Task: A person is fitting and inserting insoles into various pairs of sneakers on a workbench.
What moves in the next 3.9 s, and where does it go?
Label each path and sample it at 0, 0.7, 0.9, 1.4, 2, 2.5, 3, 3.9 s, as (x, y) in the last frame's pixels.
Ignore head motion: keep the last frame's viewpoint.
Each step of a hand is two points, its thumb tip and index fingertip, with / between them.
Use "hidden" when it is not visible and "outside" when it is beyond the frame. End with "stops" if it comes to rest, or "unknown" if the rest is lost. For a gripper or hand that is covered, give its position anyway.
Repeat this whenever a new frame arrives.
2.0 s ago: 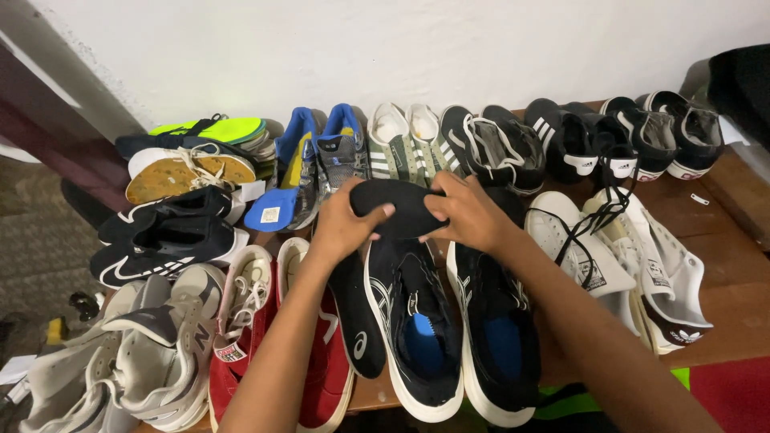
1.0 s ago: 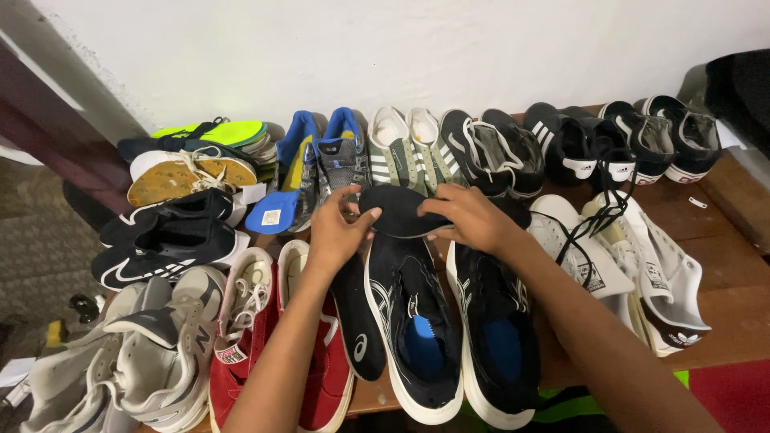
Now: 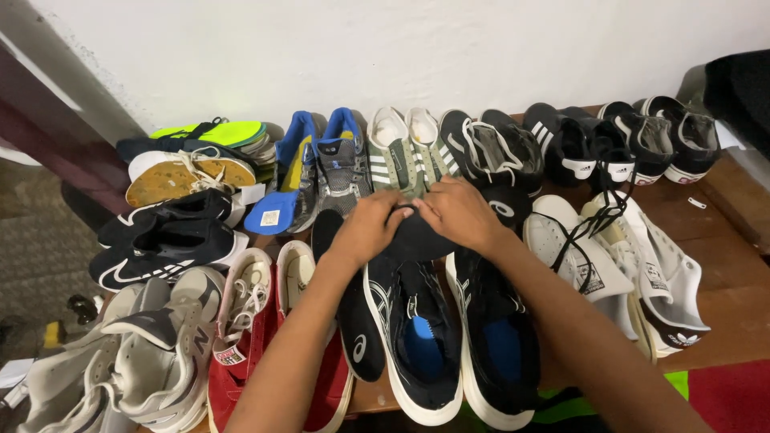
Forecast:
black insole with white logo: (440, 221) (437, 221) (436, 219) (434, 219) (428, 215) (432, 221) (429, 215) (456, 225)
left hand: (409, 208)/(408, 205) (391, 197)/(394, 201) (385, 195)/(382, 209) (396, 205)/(387, 199) (361, 252)/(357, 228) (344, 270)/(348, 247) (349, 271)/(350, 246) (353, 266)/(353, 254)
right hand: (417, 201)/(442, 217) (413, 235)/(426, 210) (418, 263)/(431, 218) (434, 241)/(424, 217) (424, 234)/(428, 218) (421, 242)/(428, 215) (423, 238)/(430, 210) (437, 214)/(442, 210)

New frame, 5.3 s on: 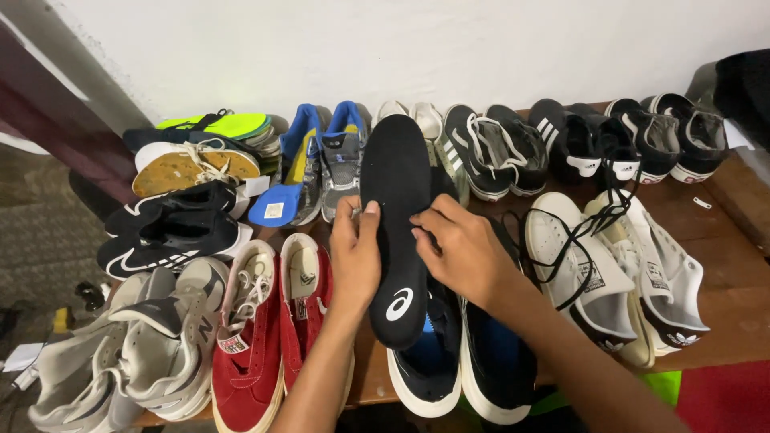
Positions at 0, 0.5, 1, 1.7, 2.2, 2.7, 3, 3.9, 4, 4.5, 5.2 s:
black insole with white logo: (448, 204) (448, 204) (448, 204) (448, 204) (448, 204) (448, 204) (448, 204) (448, 204) (436, 225) (439, 225) (487, 338)
black insole with white logo: (397, 231) (391, 245) (410, 258) (408, 263) (417, 270) (391, 272) (393, 271) (354, 261) (346, 260) (342, 253) (342, 253)
black Asics sneaker with white sole: (427, 331) (427, 331) (427, 331) (427, 331) (427, 331) (427, 331) (427, 331) (427, 331) (427, 331) (427, 331) (402, 283)
left hand: (369, 205)/(372, 209) (357, 222)/(357, 230) (386, 231)/(382, 249) (392, 232)/(388, 238) (409, 238)/(408, 204) (378, 229)/(366, 203) (383, 224)/(373, 201) (340, 215)/(326, 188) (333, 222)/(318, 191) (411, 275)/(402, 247) (418, 269)/(412, 275)
right hand: (416, 229)/(415, 229) (420, 246)/(426, 256) (414, 240)/(408, 240) (442, 212)/(432, 202) (425, 199)/(424, 202) (447, 203)/(448, 206) (426, 204)/(423, 203) (452, 225)/(452, 192) (443, 227)/(442, 204) (421, 237)/(427, 197) (504, 342)/(452, 280)

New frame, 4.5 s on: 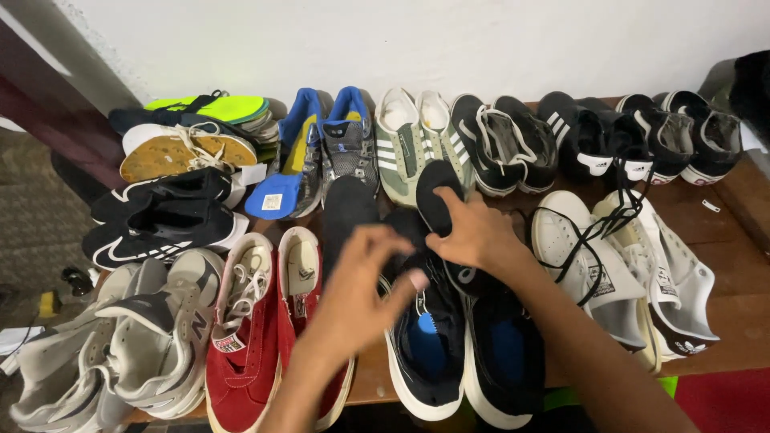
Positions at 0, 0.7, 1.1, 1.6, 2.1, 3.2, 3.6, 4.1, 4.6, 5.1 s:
black insole with white logo: (451, 226) (508, 358) (500, 399) (494, 403) (475, 408) (450, 402) (433, 349) (419, 345) (428, 373) (432, 374)
left hand: (421, 280)/(411, 249) (427, 272)/(420, 278) (440, 265)/(409, 278) (443, 282)/(409, 290) (446, 293)/(432, 297) (435, 285)/(425, 295) (440, 283)/(428, 287) (443, 287)/(422, 298) (442, 285)/(426, 294) (443, 278)/(422, 289)
right hand: (428, 235)/(435, 193) (521, 357)/(463, 285) (521, 391)/(475, 357) (432, 403)/(405, 327) (421, 366)/(425, 335) (428, 320)/(424, 335) outside/(426, 364) (429, 368)/(444, 369) (446, 335)/(435, 328) (436, 333)/(433, 328)

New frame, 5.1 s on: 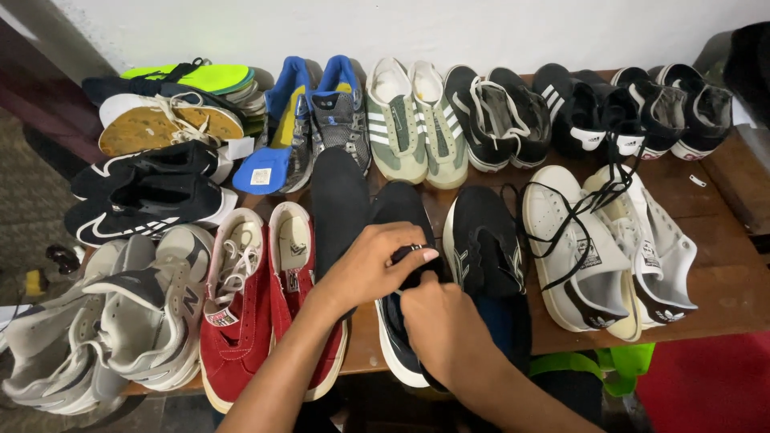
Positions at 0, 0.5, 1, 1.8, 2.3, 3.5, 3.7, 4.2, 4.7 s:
black insole with white logo: (423, 344) (427, 342) (427, 338) (431, 330) (420, 326) (414, 308) (416, 313) (417, 313) hidden
left hand: (435, 250)/(415, 261) (408, 271)/(404, 268) (401, 304)/(397, 270) (390, 304)/(384, 294) (397, 309)/(389, 299) (398, 301)/(388, 297) (397, 302)/(387, 299) (394, 301)/(389, 293) (393, 302)/(388, 292)
right hand: (427, 305)/(424, 301) (419, 308)/(419, 309) (421, 302)/(433, 312) (408, 292)/(419, 301) (417, 277)/(416, 290) (420, 332)/(405, 291) (425, 315)/(414, 294) (431, 329)/(413, 306) (419, 299)/(416, 300)

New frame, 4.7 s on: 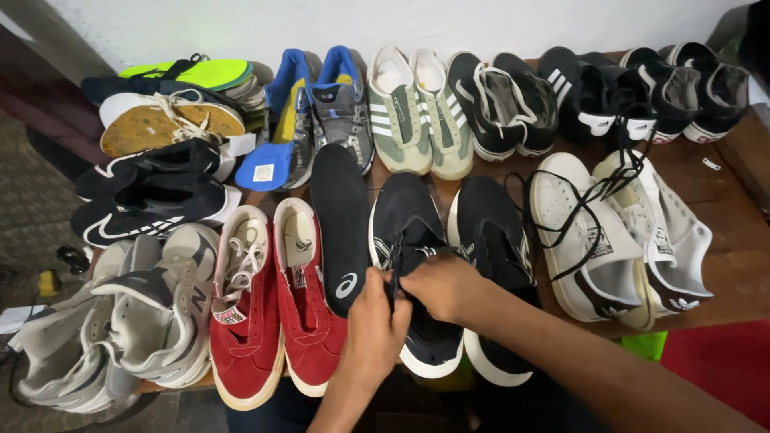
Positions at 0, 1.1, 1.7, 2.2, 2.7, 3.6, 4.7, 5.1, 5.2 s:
left hand: (399, 297)/(394, 288) (454, 321)/(446, 308) (424, 326)/(430, 307) (431, 325)/(429, 301) (427, 328)/(427, 316) (425, 338)/(431, 334) (431, 319)/(421, 311) (432, 329)/(425, 315) (433, 330)/(424, 314)
right hand: (425, 294)/(422, 295) (462, 287)/(458, 252) (460, 260)/(473, 272) (457, 258)/(480, 275) (457, 259)/(484, 275) (457, 264)/(483, 271) (458, 264)/(463, 271) (457, 268)/(469, 278) (459, 269)/(470, 279)

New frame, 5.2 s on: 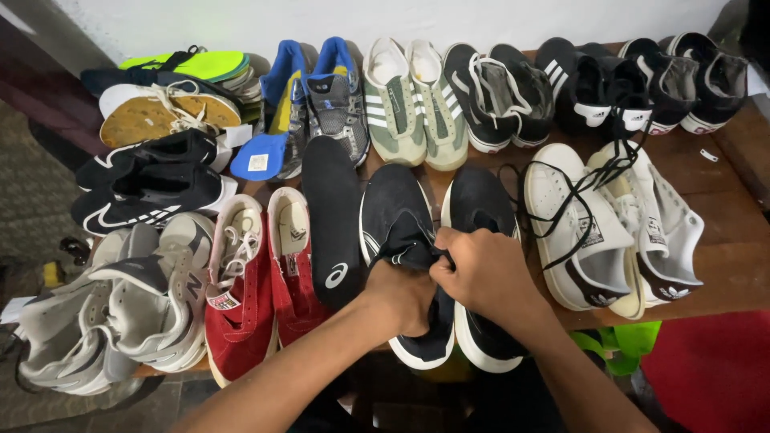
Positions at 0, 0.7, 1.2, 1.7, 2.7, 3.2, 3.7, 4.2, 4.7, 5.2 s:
left hand: (424, 318)/(416, 303) (379, 216)/(380, 217) (385, 192)/(381, 191) (359, 177)/(362, 163) (386, 186)/(383, 182) (365, 181)/(361, 178) (367, 169)/(374, 149) (408, 277)/(419, 249) (381, 261)/(384, 243) (343, 270)/(313, 227)
right hand: (447, 256)/(459, 266) (454, 265)/(453, 258) (458, 268)/(456, 265) (456, 268)/(452, 258) (453, 270)/(447, 256) (456, 272)/(449, 255) (454, 273)/(449, 258) (484, 273)/(470, 242) (521, 280)/(500, 248) (515, 283)/(484, 248)

